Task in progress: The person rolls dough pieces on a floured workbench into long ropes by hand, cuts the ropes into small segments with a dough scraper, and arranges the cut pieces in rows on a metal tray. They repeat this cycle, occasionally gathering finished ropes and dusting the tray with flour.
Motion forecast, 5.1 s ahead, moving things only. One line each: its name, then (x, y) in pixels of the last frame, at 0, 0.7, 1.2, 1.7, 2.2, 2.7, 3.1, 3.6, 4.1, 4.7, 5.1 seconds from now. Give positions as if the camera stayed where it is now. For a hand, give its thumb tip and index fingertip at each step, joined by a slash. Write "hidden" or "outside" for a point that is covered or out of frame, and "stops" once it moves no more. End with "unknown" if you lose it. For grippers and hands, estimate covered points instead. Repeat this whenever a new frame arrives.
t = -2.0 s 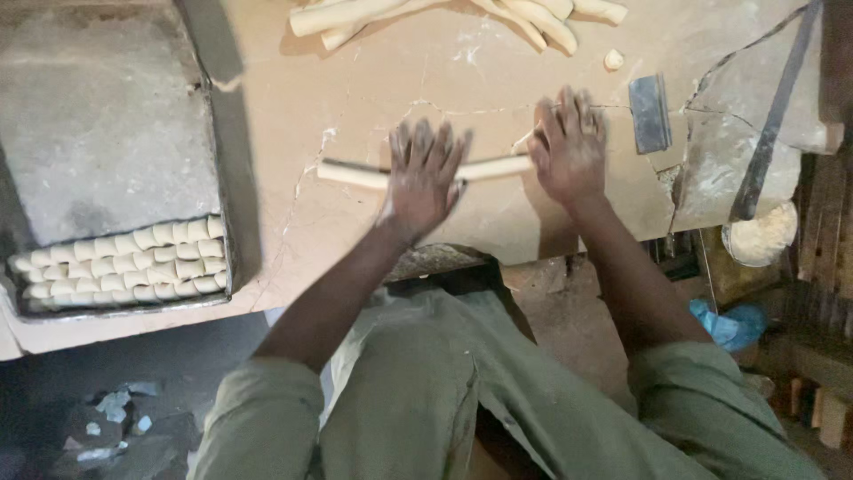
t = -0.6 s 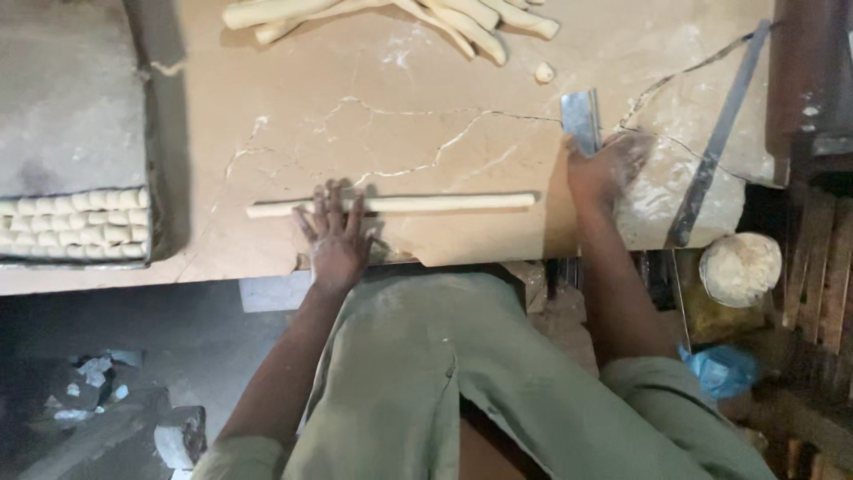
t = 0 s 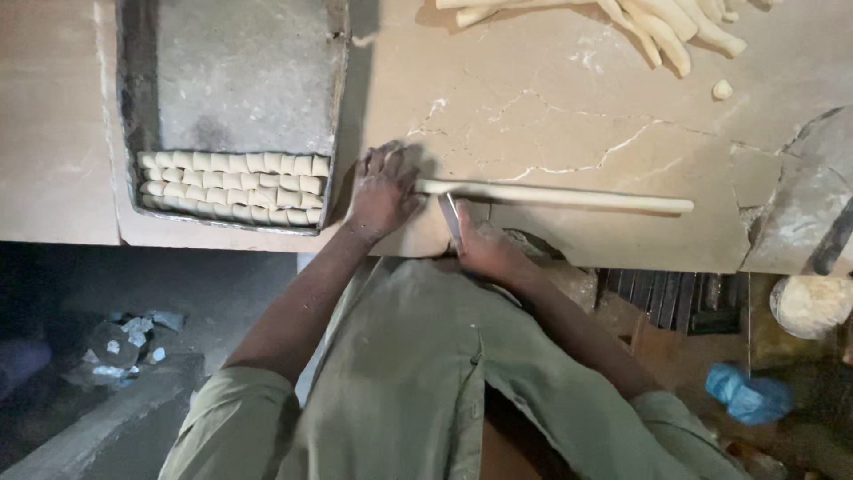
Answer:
metal dough scraper: (452, 220) (488, 183) (533, 184) (571, 189) (601, 196) (639, 199) (650, 200) (713, 198) (702, 186) (712, 188) (719, 189)
left hand: (418, 201)/(414, 172) (449, 203)/(457, 161) (483, 197)/(489, 166) (512, 208)/(515, 180) (544, 211)/(549, 188) (582, 213)/(585, 188) (612, 218)/(614, 188) (639, 221)/(642, 183) (645, 220)/(647, 195) (696, 130)/(712, 94) (693, 113)/(700, 95)
right hand: (462, 242)/(468, 204) (487, 210)/(508, 166) (523, 206)/(555, 166) (557, 211)/(582, 174) (586, 217)/(612, 181) (621, 219)/(644, 184) (639, 224)/(665, 185) (682, 218)/(722, 180) (680, 201)/(700, 180) (722, 138)/(727, 127) (712, 113)/(724, 85)

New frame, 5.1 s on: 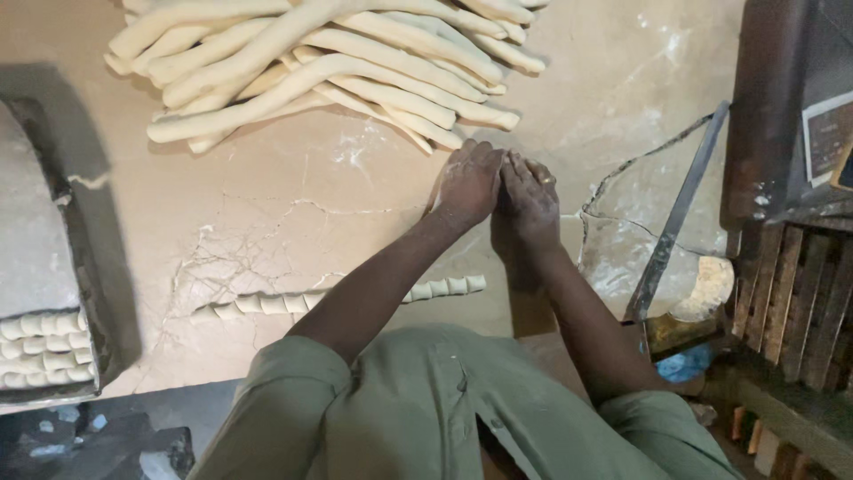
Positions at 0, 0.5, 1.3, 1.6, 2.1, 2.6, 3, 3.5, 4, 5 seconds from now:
long dough rope: (323, 300) (323, 300) (195, 259) outside (21, 303) (3, 303) stops
small dough ball: (504, 156) (512, 136) (493, 148) stops
short row of dough pieces: hidden hidden (393, 313) (393, 313) (393, 313) (436, 306) (406, 291) (79, 273) outside outside
long tapered dough rope: hidden hidden hidden hidden hidden hidden hidden hidden (296, 95) (390, 263)
left hand: (498, 174)/(502, 153) (391, 241)/(387, 209) (194, 267)/(182, 233) (6, 305)/outside (48, 306)/(30, 275) (391, 307)/(403, 278) (404, 286)/(409, 256) (134, 274)/(121, 251) (155, 215)/(120, 166) (340, 319)/(315, 282)
right hand: (503, 182)/(504, 157) (491, 170)/(505, 133) (256, 265)/(258, 240) (46, 324)/(17, 288) (90, 328)/(72, 298) (434, 301)/(441, 278) (431, 283)/(423, 259) (168, 278)/(144, 253) (291, 113)/(287, 94) (425, 304)/(416, 277)

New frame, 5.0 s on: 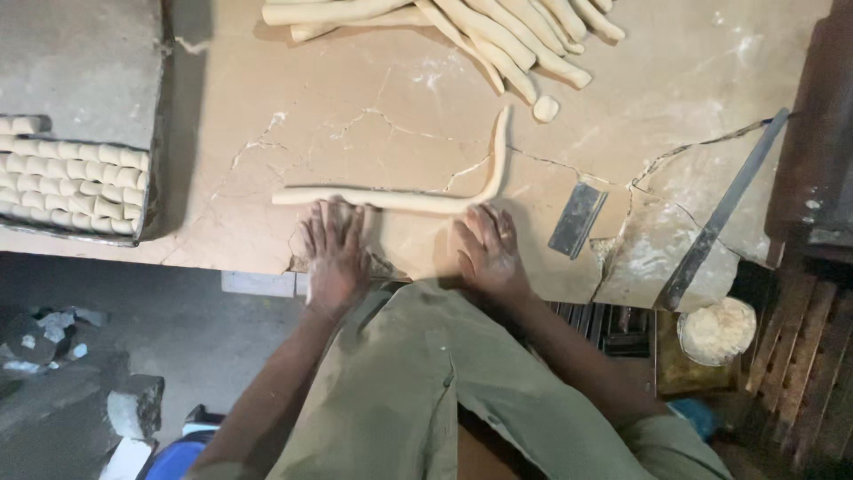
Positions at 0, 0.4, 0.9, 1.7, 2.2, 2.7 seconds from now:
long tapered dough rope: (433, 204) (440, 148) (410, 222) (408, 232) (410, 207) (420, 183)
left hand: (370, 253)/(357, 207) (420, 134)/(418, 84) (364, 277)/(377, 230) (328, 269)/(328, 220) (315, 210)/(321, 169) (300, 135)/(272, 87)
right hand: (458, 252)/(457, 220) (456, 118)/(480, 73) (389, 251)/(420, 220) (348, 261)/(353, 224) (424, 211)/(440, 176) (459, 155)/(488, 125)

